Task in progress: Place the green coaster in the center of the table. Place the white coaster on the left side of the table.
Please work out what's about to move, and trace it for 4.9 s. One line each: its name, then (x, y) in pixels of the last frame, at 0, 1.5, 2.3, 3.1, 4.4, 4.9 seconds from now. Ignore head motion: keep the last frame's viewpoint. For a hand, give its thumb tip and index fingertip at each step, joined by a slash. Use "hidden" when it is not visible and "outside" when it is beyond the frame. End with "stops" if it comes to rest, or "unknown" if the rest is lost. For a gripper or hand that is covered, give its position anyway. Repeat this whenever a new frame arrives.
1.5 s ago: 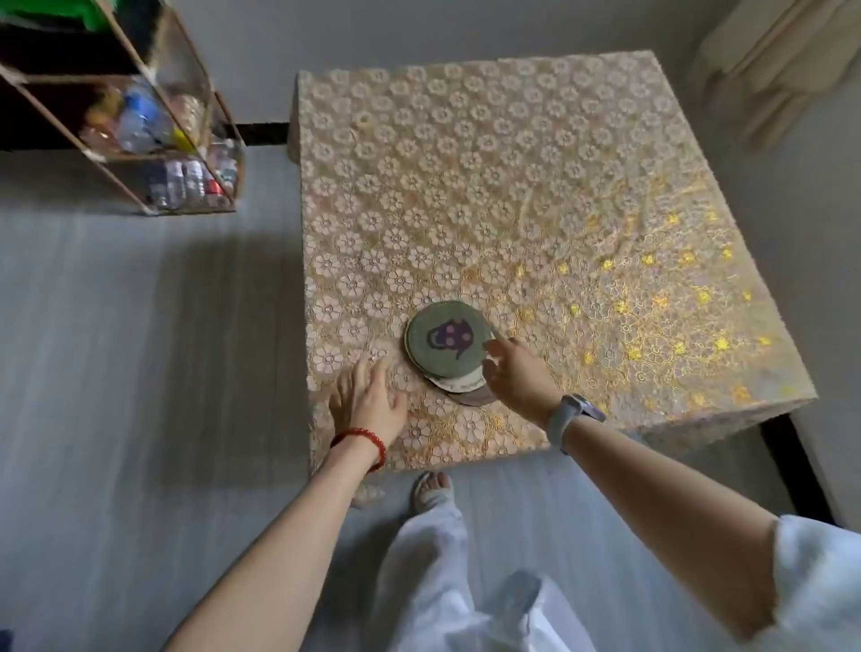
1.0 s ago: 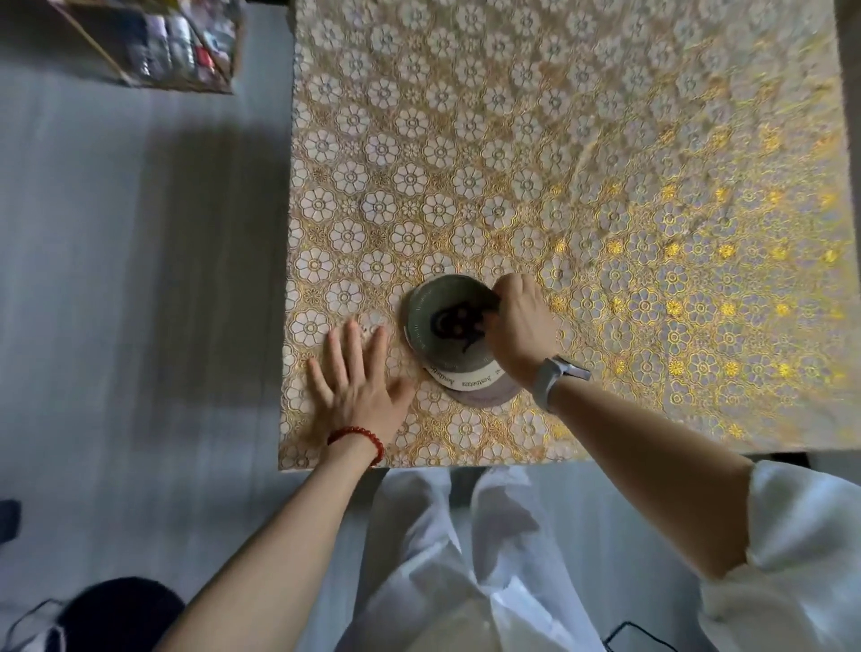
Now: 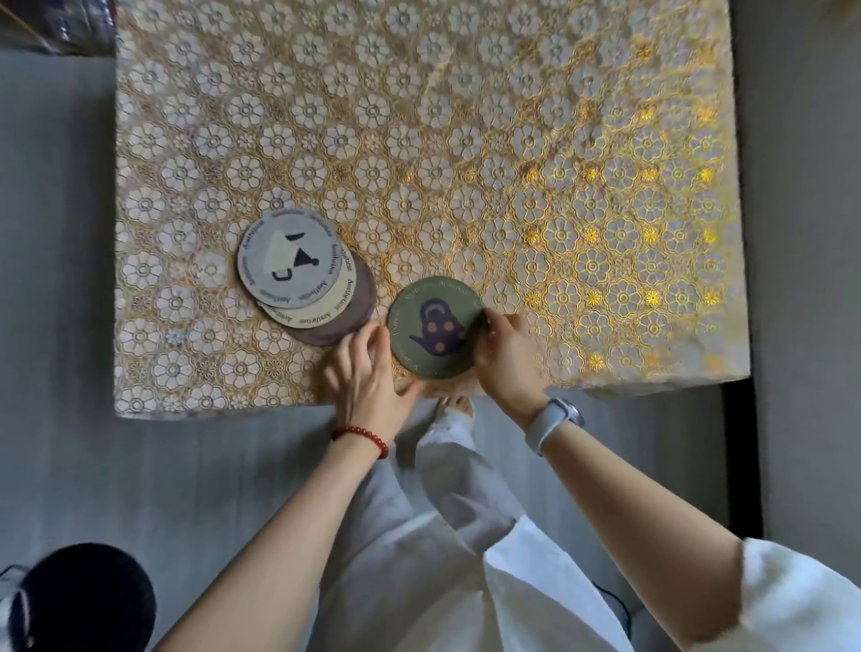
white coaster with teapot: (289, 257) (289, 257) (289, 257) (290, 258) (97, 96) (158, 92)
left hand: (419, 382)/(383, 328) (415, 376)/(383, 318) (412, 375)/(384, 313) (220, 335)/(187, 277) (64, 53)/(88, 36) (134, 44)/(175, 42)
right hand: (487, 333)/(480, 311) (488, 346)/(476, 329) (493, 355)/(487, 327) (299, 292)/(336, 263) (124, 80)/(134, 51) (185, 91)/(213, 81)

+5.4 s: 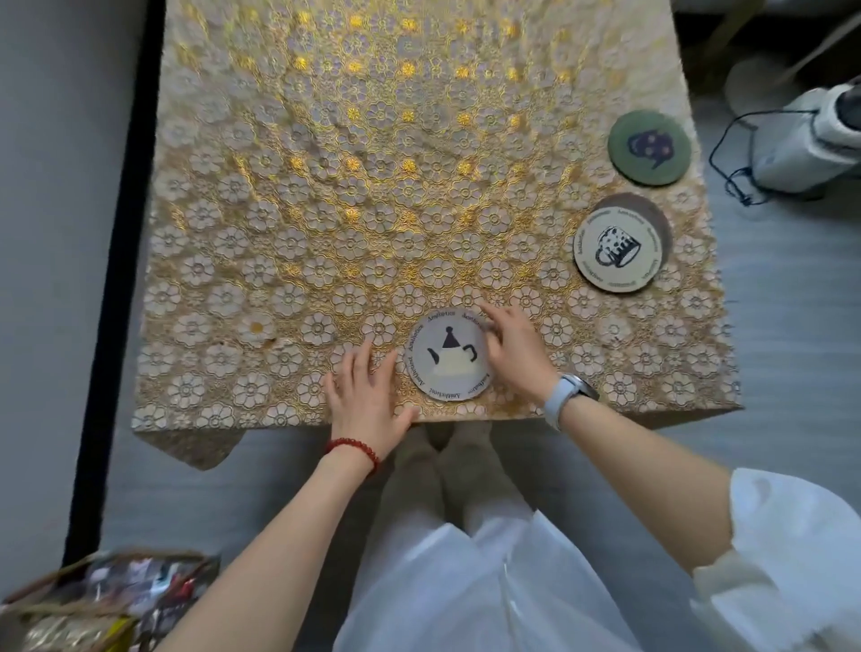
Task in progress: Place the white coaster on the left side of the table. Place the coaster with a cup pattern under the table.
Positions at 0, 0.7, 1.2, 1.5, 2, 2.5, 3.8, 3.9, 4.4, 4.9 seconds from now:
cream coaster with mug pattern: (618, 249) (618, 249) (618, 249) (618, 249) (618, 249) (607, 255) (86, 405) (30, 420) outside (73, 163)
left hand: (415, 400)/(390, 349) (430, 391)/(406, 325) (430, 388)/(407, 323) (430, 391)/(405, 325) (442, 381)/(421, 299) (542, 288)/(524, 231) (29, 413)/(29, 407) outside outside outside
right hand: (486, 331)/(479, 296) (491, 364)/(488, 332) (494, 359)/(489, 332) (492, 361)/(490, 331) (532, 340)/(534, 312) (625, 256)/(656, 224) (89, 391)/(82, 369) (15, 407)/(16, 386) outside (41, 134)/(73, 126)

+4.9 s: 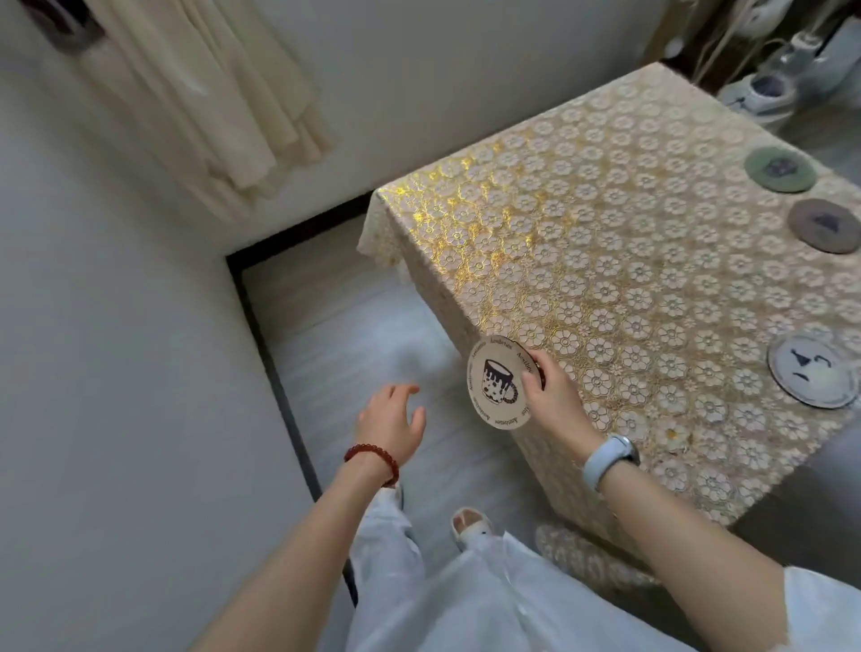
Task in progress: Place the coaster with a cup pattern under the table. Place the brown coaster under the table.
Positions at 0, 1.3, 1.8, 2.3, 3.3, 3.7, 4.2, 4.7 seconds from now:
cream coaster with mug pattern: (503, 382) (544, 315) (534, 321) (529, 322) (527, 323) (527, 318) hidden hidden
left hand: (421, 402)/(416, 384) (508, 313)/(537, 277) (496, 326)/(532, 284) (494, 328)/(530, 284) (493, 327)/(527, 284) (502, 289)/(521, 274) (415, 132)/(424, 130) (362, 73)/(371, 72)
right hand: (524, 366)/(520, 351) (576, 323)/(585, 303) (559, 334)/(576, 312) (545, 334)/(577, 315) (545, 346)/(558, 321) (546, 323)/(549, 308) (466, 147)/(467, 143) (396, 89)/(405, 89)

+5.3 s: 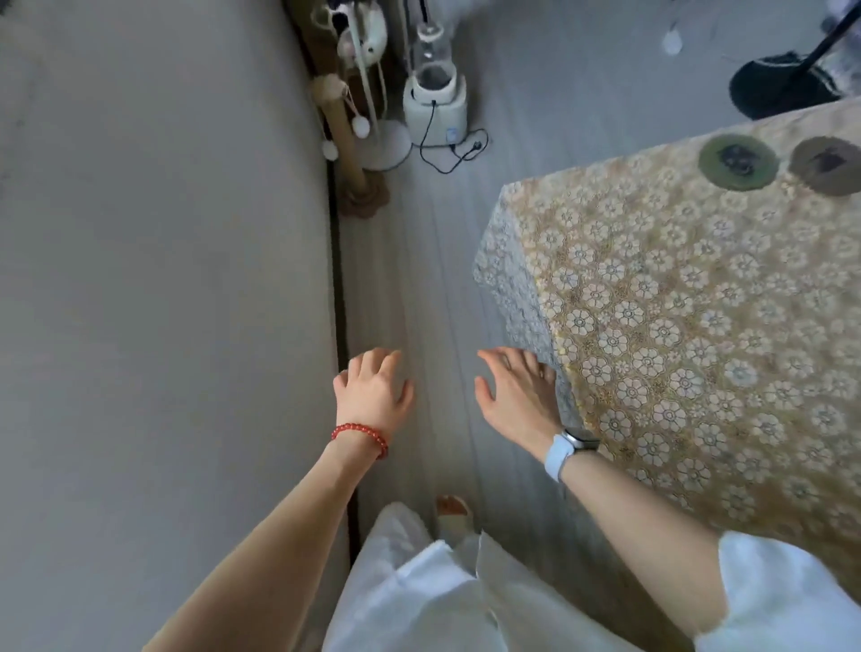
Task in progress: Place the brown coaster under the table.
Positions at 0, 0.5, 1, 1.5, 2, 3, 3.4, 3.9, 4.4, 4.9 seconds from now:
brown coaster with steaming cup: (829, 165) (829, 165) (829, 165) (825, 165) (855, 158) (632, 352) (628, 361) (625, 367) stops
left hand: (410, 372)/(400, 347) (553, 227)/(556, 217) (712, 151)/(720, 143) (774, 152)/(792, 136) (767, 146)/(778, 138) (584, 338)/(625, 312) (586, 357)/(625, 320) (581, 369)/(612, 329) stops
right hand: (480, 374)/(483, 348) (618, 267)/(620, 262) (771, 207)/(782, 212) (818, 174)/outside (860, 186)/outside (665, 381)/(682, 369) (648, 385)/(662, 389) (647, 392)/(663, 389) stops

